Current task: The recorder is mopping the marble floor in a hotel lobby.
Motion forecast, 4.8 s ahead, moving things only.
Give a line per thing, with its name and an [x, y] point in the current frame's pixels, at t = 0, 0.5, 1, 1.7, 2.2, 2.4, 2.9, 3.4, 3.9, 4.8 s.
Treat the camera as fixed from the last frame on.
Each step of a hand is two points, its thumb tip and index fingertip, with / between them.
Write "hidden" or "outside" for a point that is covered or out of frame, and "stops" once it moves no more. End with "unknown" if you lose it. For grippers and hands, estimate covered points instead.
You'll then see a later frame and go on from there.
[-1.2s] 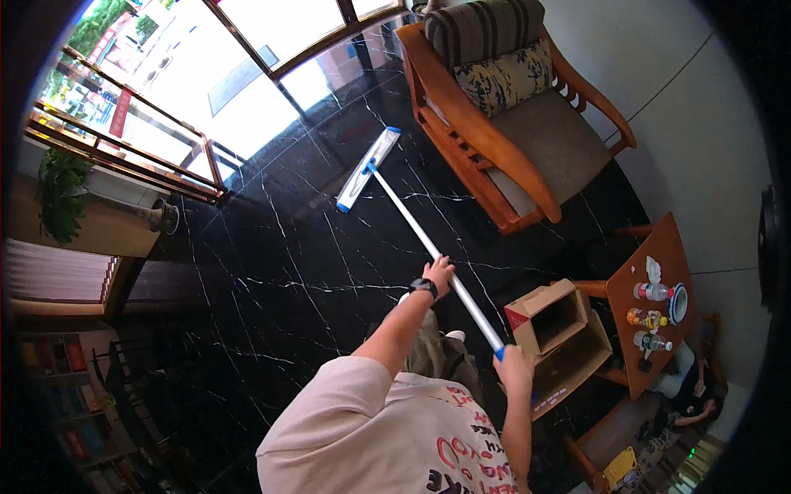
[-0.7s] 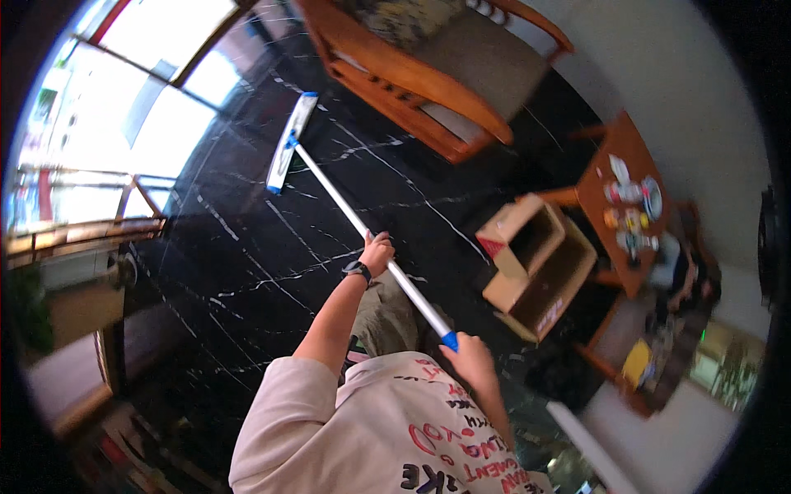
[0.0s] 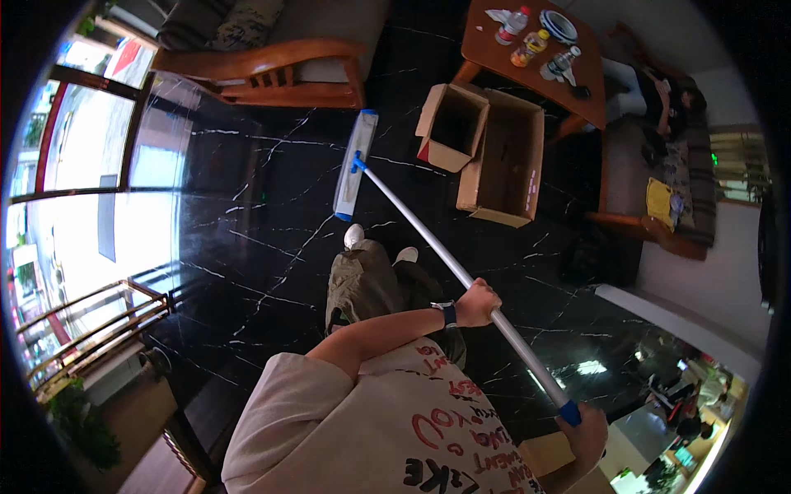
flat mop with silver and blue handle: [426, 235] [451, 216] [412, 118] [416, 32] outside outside outside outside outside outside
left hand: [490, 315]/[491, 311] [483, 300]/[484, 293] [435, 196]/[437, 188] [434, 91]/[438, 88] [465, 37]/[471, 34] [490, 12]/[494, 8] outside outside outside outside
right hand: [559, 422]/[578, 415] [530, 422]/[548, 419] [466, 321]/[478, 322] [460, 129]/[470, 126] [509, 30]/[523, 29] outside outside unknown

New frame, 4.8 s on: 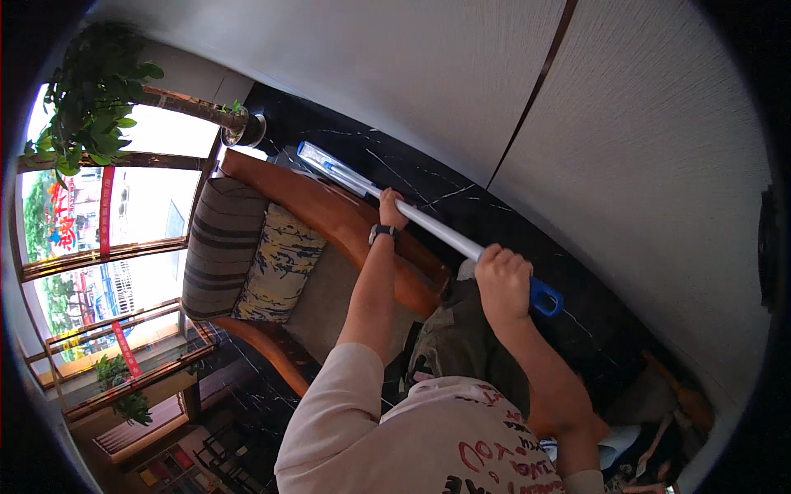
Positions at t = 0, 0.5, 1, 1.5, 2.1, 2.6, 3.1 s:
flat mop with silver and blue handle: [415, 216] [518, 223] [560, 313] [538, 334] [539, 314] [590, 351] [572, 378]
left hand: [414, 206]/[401, 200] [507, 207]/[498, 206] [589, 339]/[593, 328] [563, 359]/[571, 350] [527, 293]/[525, 289] [609, 380]/[616, 368] [588, 412]/[591, 403]
right hand: [504, 259]/[506, 256] [650, 303]/[650, 278] [681, 445]/[694, 427] [653, 458]/[667, 442] [641, 403]/[645, 399] [672, 487]/[680, 482] unknown

